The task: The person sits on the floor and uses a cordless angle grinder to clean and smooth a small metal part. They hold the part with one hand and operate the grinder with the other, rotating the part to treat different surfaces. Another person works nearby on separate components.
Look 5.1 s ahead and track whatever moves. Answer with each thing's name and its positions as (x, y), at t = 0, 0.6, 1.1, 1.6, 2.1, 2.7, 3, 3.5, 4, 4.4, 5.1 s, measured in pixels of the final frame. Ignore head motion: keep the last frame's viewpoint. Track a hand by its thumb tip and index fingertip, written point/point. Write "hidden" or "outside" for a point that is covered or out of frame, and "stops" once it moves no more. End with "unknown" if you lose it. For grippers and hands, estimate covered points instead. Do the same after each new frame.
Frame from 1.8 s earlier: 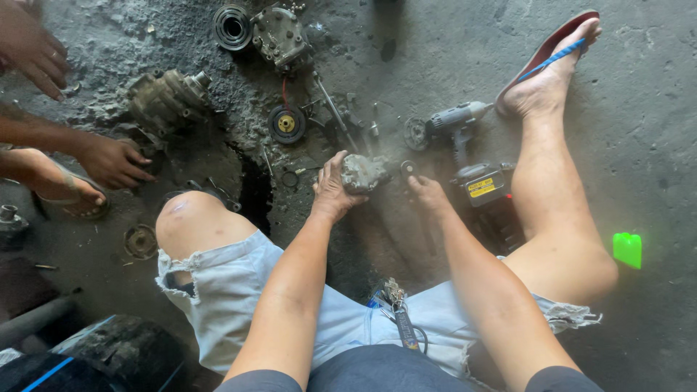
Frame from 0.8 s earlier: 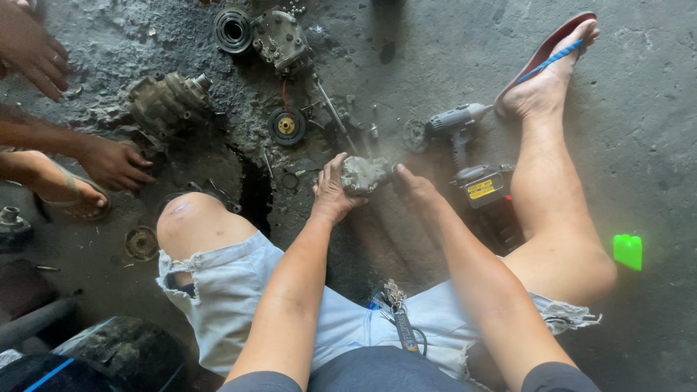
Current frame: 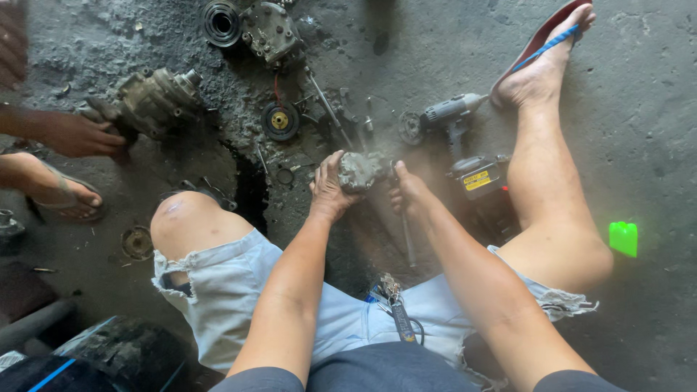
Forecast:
grey metal compressor housing: (362, 171) (360, 170) (360, 171) (361, 176) (357, 169) (352, 160) (357, 161) (357, 164) (334, 162) stops
long ratchet wrench: (405, 218) (419, 184) (409, 205) (407, 208) (396, 204) (397, 194) (399, 199) (400, 206) (394, 177) hidden hidden
left hand: (364, 201)/(340, 152) (361, 199)/(337, 150) (361, 198)/(339, 150) (364, 195)/(343, 157) (415, 106)/(427, 102) (341, 146)/(327, 140) (344, 153)/(330, 148) (342, 159)/(327, 154) (377, 224)/(367, 215) (419, 167)/(451, 228) outside
right hand: (397, 158)/(386, 179) (395, 161)/(385, 172) (396, 160)/(386, 178) (392, 159)/(383, 184) (393, 227)/(407, 226) (405, 218)/(409, 214) (408, 222)/(414, 217) (413, 231)/(417, 227) (418, 195)/(414, 179) (499, 170)/(431, 186) outside

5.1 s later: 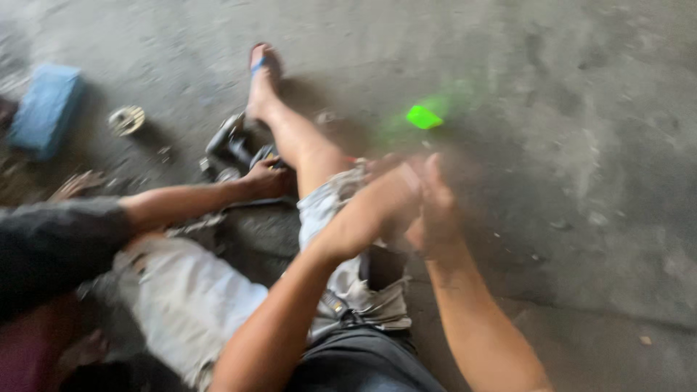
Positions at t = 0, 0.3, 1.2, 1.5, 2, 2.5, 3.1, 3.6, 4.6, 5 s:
grey metal compressor housing: (188, 246) (188, 246) (188, 246) (188, 246) (188, 246) (152, 230) (189, 239) (194, 242) (186, 239) (179, 237)
left hand: (405, 190)/(417, 204) outside outside outside (224, 292)/(208, 271) (204, 179)/(173, 163) (222, 238)/(179, 256) (243, 249)/(187, 251) (231, 234)/(178, 238) (211, 223)/(184, 215)
right hand: (443, 158)/(402, 169) (447, 128)/(422, 141) (269, 98)/(275, 91) (275, 53)/(282, 44) (258, 202)/(261, 190) (256, 215)/(246, 200) (240, 223)/(245, 215) (233, 207)/(231, 196) (260, 215)/(265, 204) (263, 216)/(262, 199)

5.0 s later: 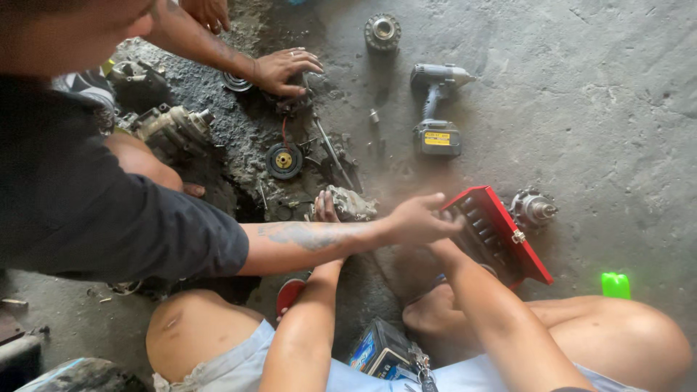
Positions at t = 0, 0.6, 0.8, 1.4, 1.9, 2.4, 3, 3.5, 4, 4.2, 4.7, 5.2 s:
grey metal compressor housing: (350, 206) (351, 214) (348, 221) (350, 206) (354, 207) (352, 206) (352, 205) (351, 207) (350, 207) (352, 206) (351, 204) (349, 210)
long ratchet wrench: hidden hidden hidden hidden (423, 266) (423, 266) (423, 266) (423, 266) (423, 266) (423, 266) (439, 247) (460, 221)
left hand: (366, 196)/(358, 174) (366, 222)/(328, 186) (367, 221)/(325, 187) (366, 225)/(326, 189) (362, 229)/(323, 193) (362, 228)/(323, 192) (365, 231)/(323, 194) (365, 232)/(323, 196) (365, 231)/(322, 197) (364, 230)/(322, 193) (365, 224)/(323, 186) (363, 223)/(325, 185)
right hand: (401, 223)/(412, 206) (401, 212)/(409, 204) (414, 204)/(418, 208) (386, 224)/(394, 212) (435, 207)/(442, 206) (500, 240)/(522, 254) (426, 130)/(442, 127) (380, 157)/(393, 155) (422, 141)/(428, 136) (414, 193)/(424, 187) (444, 227)/(447, 220) (397, 202)/(406, 186)

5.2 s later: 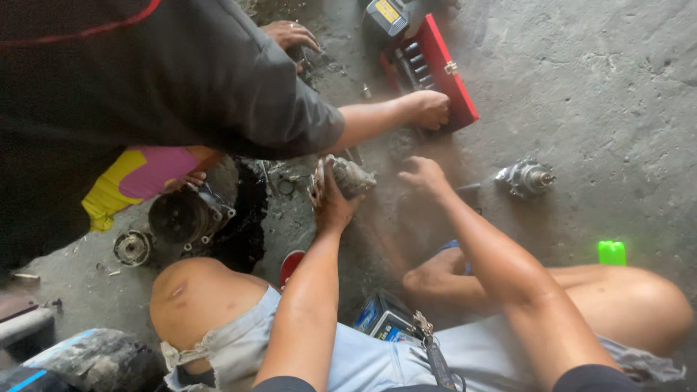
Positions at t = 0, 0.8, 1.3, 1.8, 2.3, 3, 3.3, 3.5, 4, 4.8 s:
grey metal compressor housing: (348, 177) (347, 176) (344, 174) (346, 177) (348, 185) (347, 183) (344, 179) (342, 178) (327, 184) (333, 183)
long ratchet wrench: (457, 189) (433, 195) (436, 192) stops
left hand: (364, 196)/(325, 158) (361, 198)/(324, 159) (365, 196)/(322, 158) (373, 194)/(355, 170) (373, 200)/(353, 183) (377, 202)/(356, 179) (374, 197)/(362, 178) (373, 196)/(363, 177) (364, 184)/(362, 178) (363, 193)/(364, 181)
right hand: (397, 175)/(405, 160) (373, 180)/(379, 180) (372, 181)/(375, 175) (373, 179)/(379, 177) (383, 181)/(394, 182) (381, 191)/(388, 182) (371, 190)/(376, 184) (371, 192)/(377, 184) (372, 184)/(375, 181) (367, 191)/(370, 187)

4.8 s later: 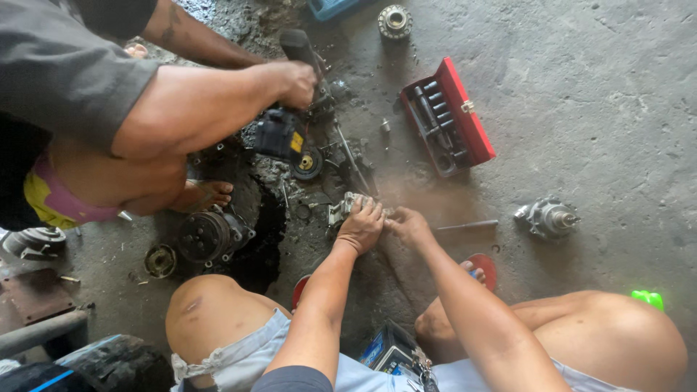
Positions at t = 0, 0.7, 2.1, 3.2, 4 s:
right hand: (383, 221)/(387, 217) (434, 177)/(446, 163) (390, 197)/(399, 174) (393, 196)/(403, 178) (392, 196)/(403, 180)

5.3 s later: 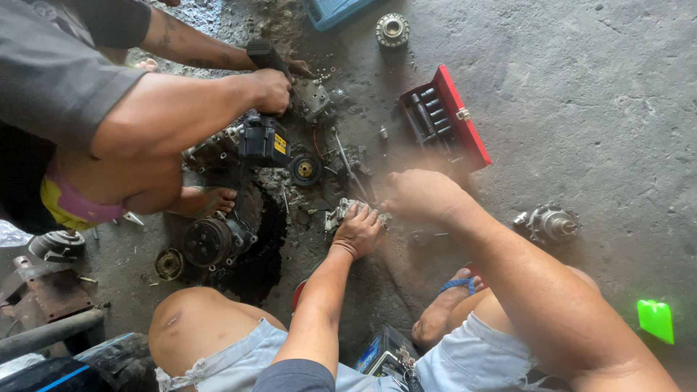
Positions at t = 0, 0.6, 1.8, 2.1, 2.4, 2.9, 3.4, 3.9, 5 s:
grey metal compressor housing: (348, 216) (350, 216) (352, 216) (344, 218) (338, 227) (343, 218) (349, 206) (354, 214) (354, 214)
grey cordless impact wrench: (267, 103) (267, 103) (267, 103) (267, 103) (288, 162) (375, 158) (455, 263) (429, 288) (433, 293)
left hand: (381, 235)/(378, 217) (380, 234)/(377, 218) (383, 233)/(381, 217) (385, 226)/(386, 217) (392, 217)/(393, 209) (402, 225)/(401, 216) (397, 204)/(404, 193) (433, 203)/(443, 222) (430, 204)/(440, 197)
right hand: (388, 205)/(397, 188) (387, 204)/(396, 188) (327, 167)/(343, 153) (288, 159)/(314, 144) (289, 166)/(312, 145) (381, 158)/(386, 147) (465, 233)/(461, 237) (411, 278)/(424, 240) (424, 277)/(425, 281)

